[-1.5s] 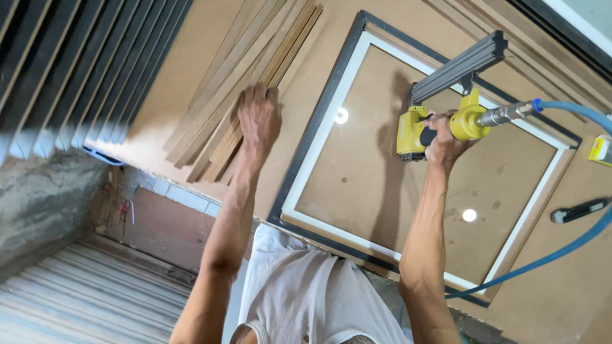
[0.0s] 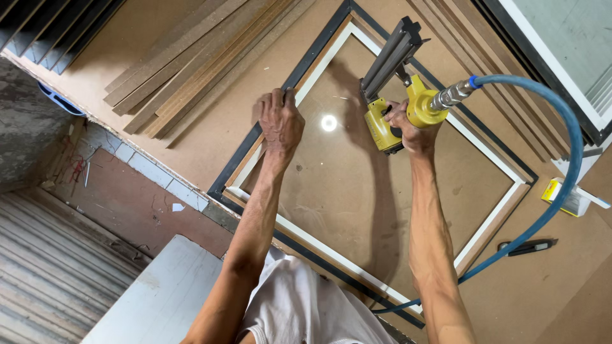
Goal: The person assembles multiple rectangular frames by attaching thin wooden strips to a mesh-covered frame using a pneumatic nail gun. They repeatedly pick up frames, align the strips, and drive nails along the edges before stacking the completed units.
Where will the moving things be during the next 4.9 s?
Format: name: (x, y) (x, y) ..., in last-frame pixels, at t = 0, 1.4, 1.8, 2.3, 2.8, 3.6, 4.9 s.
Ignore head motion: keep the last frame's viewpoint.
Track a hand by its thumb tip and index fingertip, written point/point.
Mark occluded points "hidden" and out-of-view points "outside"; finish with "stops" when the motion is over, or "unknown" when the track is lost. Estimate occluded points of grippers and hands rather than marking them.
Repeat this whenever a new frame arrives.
yellow pneumatic nail gun: (402, 103) (396, 59) (362, 95) (364, 99) (339, 137) (315, 160) (475, 332)
short wooden strip: (287, 107) (290, 100) (294, 103) (296, 102) (281, 114) (282, 118) (294, 84)
left hand: (288, 100)/(292, 89) (294, 105)/(295, 97) (294, 107)/(294, 97) (294, 108)/(296, 99) (266, 142)/(265, 130) (259, 161)/(257, 148) (379, 112)/(385, 91)
right hand: (397, 115)/(402, 108) (397, 70)/(399, 70) (362, 116)/(368, 117) (366, 117)/(371, 117) (337, 156)/(347, 162) (313, 178)/(319, 183) (402, 330)/(398, 321)

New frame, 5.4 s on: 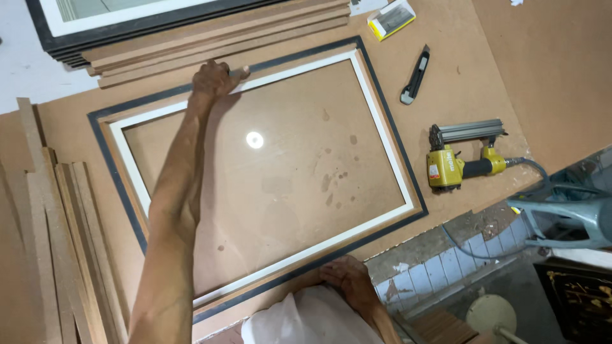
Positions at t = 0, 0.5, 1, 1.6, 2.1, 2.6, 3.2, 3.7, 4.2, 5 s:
black rectangular frame with white border: (260, 172) (227, 170) outside outside outside outside hidden hidden hidden hidden
black rectangular frame with white border: (143, 11) (143, 11) (143, 11) (143, 11) (143, 11) (143, 11) (143, 11) (180, 4) outside (269, 162)
short wooden strip: (137, 215) (87, 326) outside outside outside outside hidden hidden hidden hidden
left hand: (255, 70)/(226, 89) (121, 43)/(88, 82) unknown
right hand: (345, 260)/(338, 264) (350, 208)/(336, 183) (72, 112)/(16, 92) outside outside outside/(11, 154) (286, 29)/(301, 8) unknown

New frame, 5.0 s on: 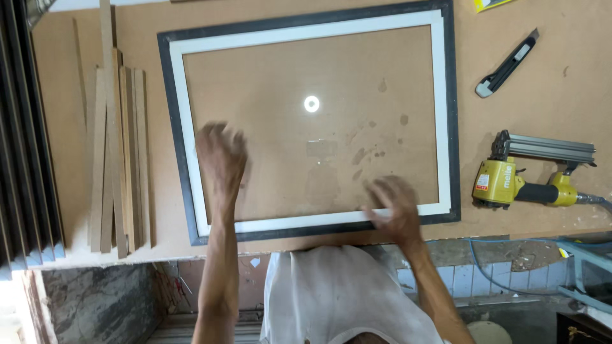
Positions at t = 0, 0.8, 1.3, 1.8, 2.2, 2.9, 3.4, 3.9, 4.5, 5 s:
yellow pneumatic nail gun: (531, 178) (531, 178) (531, 178) (531, 178) (531, 178) (531, 178) (548, 178) (502, 82) (448, 39) (446, 44)
long wooden strip: outside outside outside (310, 25) (313, 54) (316, 25) (313, 28) (311, 29) (303, 36) (302, 39)
left hand: (241, 134)/(223, 125) (347, 17)/(340, 9) outside unknown
right hand: (369, 208)/(380, 188) (335, 235)/(334, 216) (344, 243)/(345, 219) (341, 246)/(343, 224) (340, 243)/(341, 221) (517, 214)/(521, 212) (560, 181)/(567, 183) (504, 98)/(518, 91) (447, 45)/(463, 32) (448, 50)/(462, 39)

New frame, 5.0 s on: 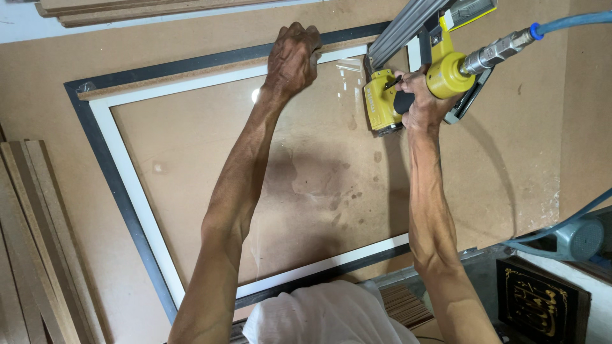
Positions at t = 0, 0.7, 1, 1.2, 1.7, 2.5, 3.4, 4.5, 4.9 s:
yellow pneumatic nail gun: (416, 78) (337, 88) (338, 85) (336, 89) (236, 121) (204, 109) (231, 120) (208, 113) (138, 78)
long wooden strip: (249, 66) (260, 59) (260, 57) (259, 57) (252, 57) (264, 51) (249, 52) stops
short wooden strip: hidden hidden hidden hidden hidden hidden (57, 221) (139, 191) (138, 181)
left hand: (315, 52)/(316, 45) (275, 54)/(274, 51) (273, 50)/(279, 45) (270, 49)/(277, 42) (172, 65)/(178, 63) (183, 70)/(187, 70) (84, 217)/(77, 216) (141, 185)/(126, 176) (136, 174)/(124, 170)
right hand: (413, 76)/(427, 63) (338, 88)/(347, 78) (343, 89)/(355, 73) (338, 90)/(347, 79) (243, 114)/(248, 110) (224, 108)/(234, 97) (233, 118)/(238, 106) (212, 115)/(211, 109) (152, 86)/(143, 78)

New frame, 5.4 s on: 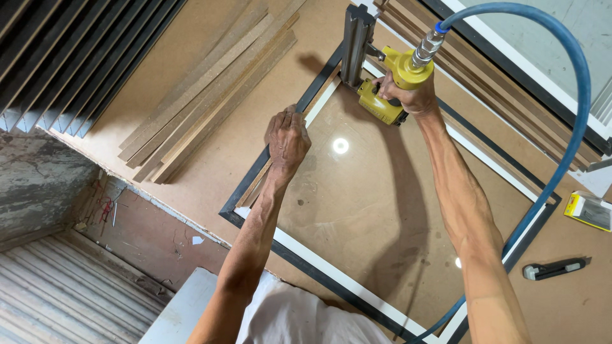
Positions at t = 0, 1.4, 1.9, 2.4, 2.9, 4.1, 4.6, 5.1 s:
yellow pneumatic nail gun: (385, 76) (340, 137) (279, 205) (283, 198) (441, 277) outside stops
black rectangular frame with white border: (390, 196) (390, 196) (390, 196) (390, 196) (396, 207) (392, 202) (432, 170) (412, 195)
long wooden strip: (457, 126) (457, 126) (457, 126) (457, 126) (463, 140) (458, 130) outside (391, 317)
short wooden strip: (295, 124) (298, 125) (297, 122) (300, 121) (298, 112) (288, 117) (414, 192) (571, 285)
left hand: (300, 122)/(299, 114) (293, 130)/(295, 115) (258, 182)/(257, 176) (256, 180)/(258, 175) (249, 184)/(249, 177) (324, 277)/(321, 287) (249, 95)/(243, 114) (512, 61)/(490, 44)
right hand: (385, 84)/(383, 69) (353, 142)/(352, 137) (303, 198)/(310, 203) (310, 193)/(317, 199) (444, 273)/(452, 268) (429, 108)/(449, 109) unknown

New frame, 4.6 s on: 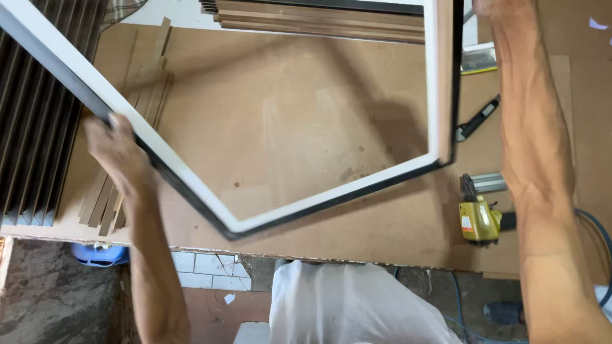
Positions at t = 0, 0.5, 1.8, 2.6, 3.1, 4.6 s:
yellow pneumatic nail gun: (486, 212) (486, 212) (505, 198) (491, 182) (486, 182) (417, 87)
black rectangular frame with white border: (268, 86) (304, 126) (310, 156) stops
long wooden strip: (446, 72) (342, 226) (315, 243) stops
short wooden strip: (315, 125) (471, 116) (437, 159) stops
long wooden strip: hidden hidden (327, 37) (323, 56) (326, 77) (317, 86)
left hand: (116, 112)/(124, 129) outside (326, 32)/(333, 10) (327, 57)/(327, 51) (328, 80)/(333, 74) (346, 88)/(348, 86)

